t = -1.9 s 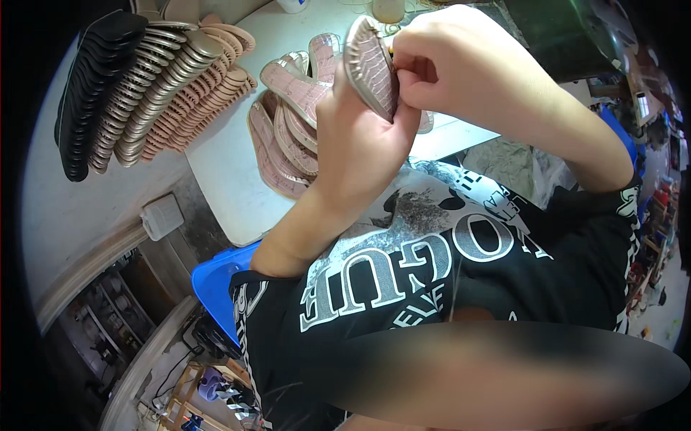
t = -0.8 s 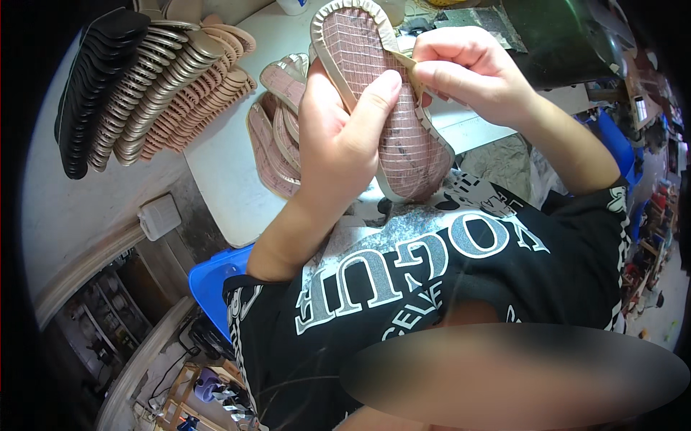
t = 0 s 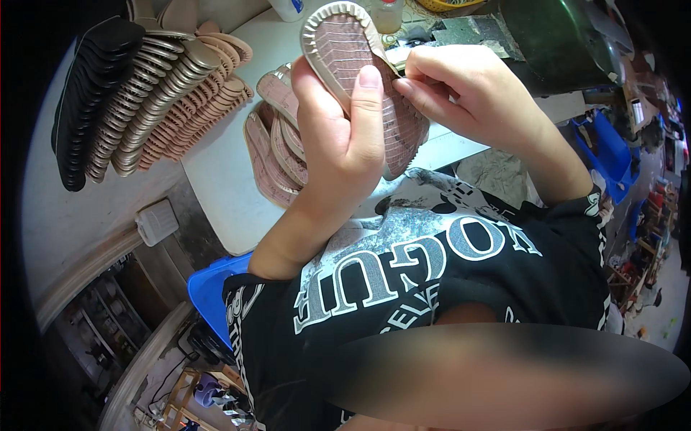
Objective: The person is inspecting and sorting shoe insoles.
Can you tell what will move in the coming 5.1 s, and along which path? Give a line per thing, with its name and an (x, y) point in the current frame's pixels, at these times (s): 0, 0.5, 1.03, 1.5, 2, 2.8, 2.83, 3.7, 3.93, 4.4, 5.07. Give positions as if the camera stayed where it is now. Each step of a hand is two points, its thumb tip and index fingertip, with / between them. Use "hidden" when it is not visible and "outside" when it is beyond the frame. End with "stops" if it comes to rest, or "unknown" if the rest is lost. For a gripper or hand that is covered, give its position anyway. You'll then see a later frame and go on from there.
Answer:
pink insole with gold trim and white streaks: (376, 95) (387, 103) (386, 107) (378, 106) (395, 99) (363, 79) (363, 80) (347, 105) (342, 104) (356, 117) (365, 76)
left hand: (374, 74)/(346, 42) (376, 75)/(356, 53) (369, 65)/(356, 44) (357, 44)/(352, 58) (376, 47)/(352, 60) (334, 26)/(345, 22) (340, 34)/(349, 26) (373, 104)/(343, 74) (373, 102)/(347, 79) (363, 97)/(349, 79) (348, 29)/(324, 38)
right hand: (404, 99)/(428, 84) (414, 93)/(433, 112) (413, 118)/(431, 107) (418, 173)/(397, 169) (433, 166)/(417, 169) (412, 152)/(400, 154) (412, 153)/(401, 156) (410, 126)/(409, 109) (411, 127)/(405, 115) (405, 128)/(410, 117) (400, 96)/(383, 96)

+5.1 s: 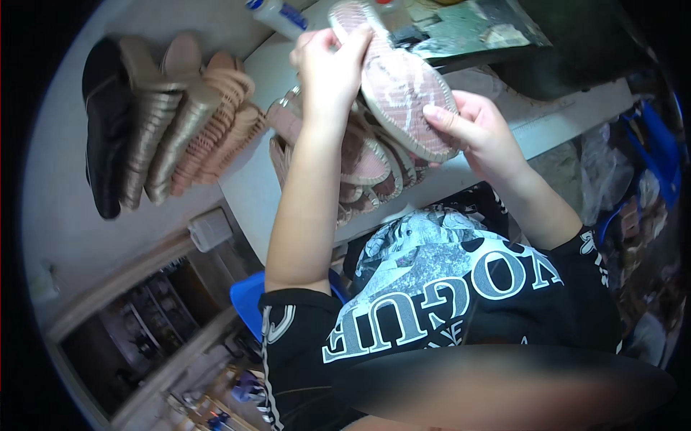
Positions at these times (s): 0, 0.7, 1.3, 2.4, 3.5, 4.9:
pink insole with gold trim and white streaks: (395, 86) (343, 127) (346, 155) stops
pink insole with yellow-gold trim: hidden (315, 192) (298, 173) (389, 104) (408, 74) (370, 126)
left hand: (368, 35)/(345, 48) (304, 183)/(299, 181) (282, 195)/(288, 185) (388, 50)/(361, 37) (373, 14)/(370, 31) (398, 76)/(376, 92)
right hand: (432, 111)/(414, 111) (385, 167)/(382, 111) (362, 222)/(340, 180) (442, 150)/(415, 140) (448, 120)/(426, 130) (428, 57)/(407, 72)

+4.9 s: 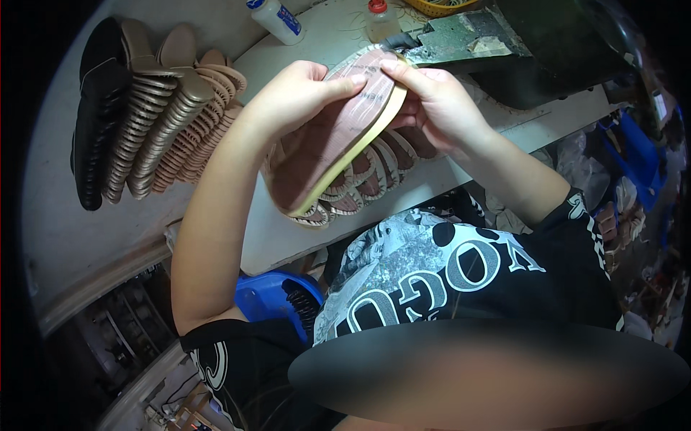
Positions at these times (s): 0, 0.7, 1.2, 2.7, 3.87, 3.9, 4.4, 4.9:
pink insole with yellow-gold trim: (339, 129) (376, 109) (376, 87) (363, 152) (350, 113) (348, 114) (372, 120) (372, 120)
left hand: (366, 83)/(346, 99) (367, 78)/(346, 100) (349, 47)/(332, 73) (375, 78)/(349, 105) (324, 85)/(338, 73) (326, 90)/(340, 77) (377, 131)/(377, 124) (377, 127)/(374, 128)
right hand: (393, 65)/(374, 80) (387, 87)/(381, 102) (402, 128)/(382, 146) (398, 66)/(379, 88) (381, 161)/(384, 150) (382, 150)/(387, 140) (408, 122)/(423, 119) (395, 119)/(406, 119)

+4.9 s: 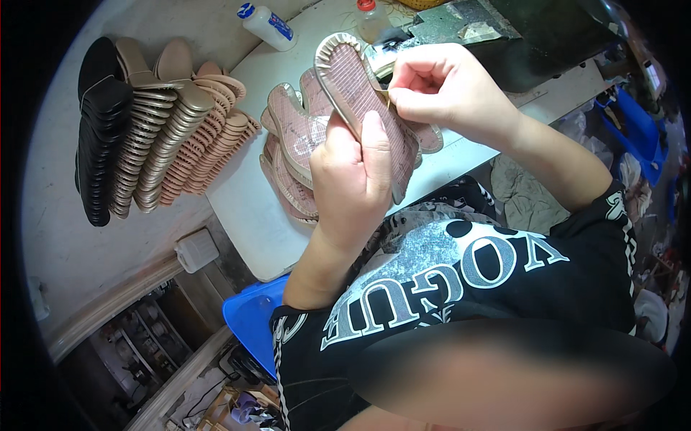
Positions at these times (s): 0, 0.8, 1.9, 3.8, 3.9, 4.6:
pink insole with yellow-gold trim: (371, 113) (379, 118) (345, 121) (316, 148) (316, 147) (331, 150)
pink insole with yellow-gold trim: hidden hidden hidden (261, 232) (260, 234) (390, 146)
left hand: (377, 119)/(375, 121) (371, 91)/(360, 80) (308, 79)/(325, 101) (234, 212)/(235, 224) (232, 215)/(232, 229) (366, 145)/(371, 147)
right hand: (394, 110)/(404, 109) (418, 108)/(421, 106) (395, 175)/(407, 174) (377, 178)/(374, 173) (378, 177)/(376, 172) (408, 161)/(381, 157)

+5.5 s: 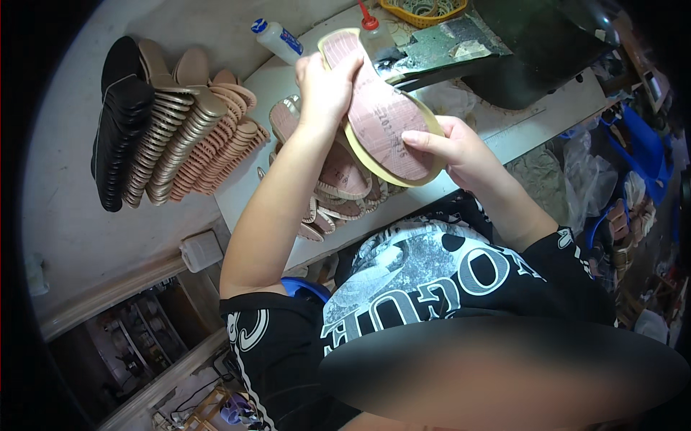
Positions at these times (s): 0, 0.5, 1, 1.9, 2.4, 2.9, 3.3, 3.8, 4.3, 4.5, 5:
pink insole with yellow-gold trim: (378, 112) (382, 98) (368, 91) (333, 89) (327, 108) (373, 134) (382, 125) (379, 104) (364, 76) (370, 72) (373, 90)
left hand: (358, 58)/(340, 56) (362, 43)/(341, 52) (340, 41)/(310, 38) (357, 82)/(342, 79) (347, 86)/(336, 93) (367, 85)/(361, 117) (369, 97)/(362, 119) (350, 77)/(339, 102) (338, 60)/(298, 78) (362, 70)/(364, 37) (376, 87)/(367, 81)
right hand: (409, 139)/(393, 137) (413, 139)/(397, 143) (393, 115)/(375, 127) (385, 76)/(368, 92) (378, 73)/(363, 87) (380, 117)/(369, 119) (378, 111)/(372, 115) (399, 151)/(392, 160) (385, 109)/(372, 120) (386, 99)/(374, 114) (403, 100)/(385, 122)

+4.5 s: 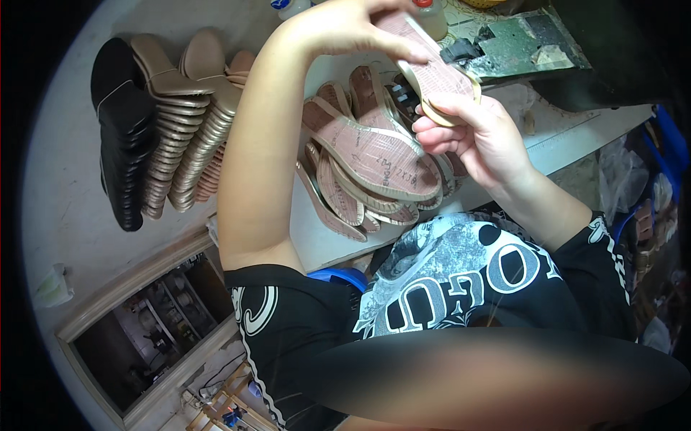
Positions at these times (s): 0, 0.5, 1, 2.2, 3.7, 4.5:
pink insole with yellow-gold trim: (423, 59) (428, 82) (402, 83) (369, 115) (432, 107) (429, 126)
left hand: (414, 57)/(409, 16) (431, 78)/(418, 69) (406, 77)/(392, 71) (408, 83)/(393, 89) (387, 45)/(382, 73) (431, 115)/(439, 90)
right hand: (445, 94)/(429, 108) (466, 99)/(443, 118) (450, 84)/(431, 105) (451, 74)/(427, 95) (471, 112)/(450, 125) (480, 135)/(483, 124)

